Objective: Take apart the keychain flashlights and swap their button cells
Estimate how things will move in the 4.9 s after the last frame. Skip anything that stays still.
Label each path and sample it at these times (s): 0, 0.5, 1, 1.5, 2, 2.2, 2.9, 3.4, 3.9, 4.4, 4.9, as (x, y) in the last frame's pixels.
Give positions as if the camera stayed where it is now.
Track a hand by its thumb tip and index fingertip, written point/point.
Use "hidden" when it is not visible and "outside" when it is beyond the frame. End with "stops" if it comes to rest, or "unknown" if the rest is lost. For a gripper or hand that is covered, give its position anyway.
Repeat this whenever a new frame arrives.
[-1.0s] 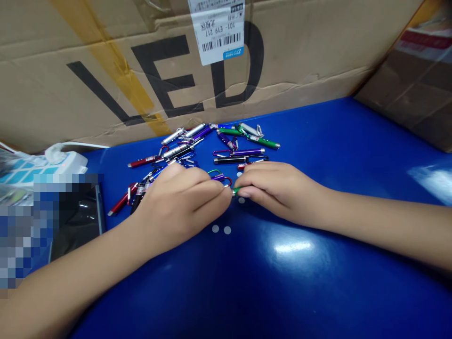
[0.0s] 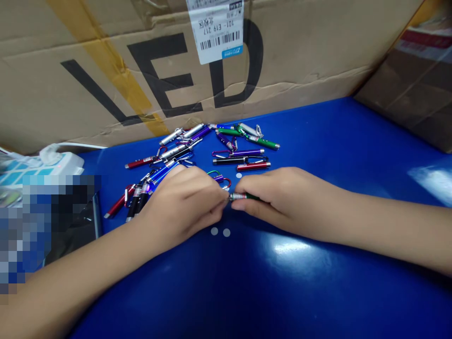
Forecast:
green keychain flashlight: (245, 197) (241, 195) (247, 191) (241, 203) (241, 199) (241, 197) (244, 209) (240, 206) (245, 195) (239, 198) (258, 143)
left hand: (222, 202)/(225, 202) (221, 196)/(223, 203) (222, 194)/(224, 199) (221, 206)/(225, 217) (217, 202)/(225, 206) (218, 198)/(223, 201) (219, 210)/(229, 212) (216, 204)/(226, 207) (216, 198)/(226, 199) (218, 196)/(227, 196) (214, 186)/(211, 178)
right hand: (234, 203)/(248, 203) (235, 199)/(253, 203) (235, 199)/(242, 191) (228, 196)/(255, 206) (233, 192)/(253, 202) (234, 192)/(252, 201) (228, 191)/(252, 209) (231, 194)/(238, 218) (232, 196)/(245, 208) (229, 192)/(239, 218) (258, 135)/(251, 161)

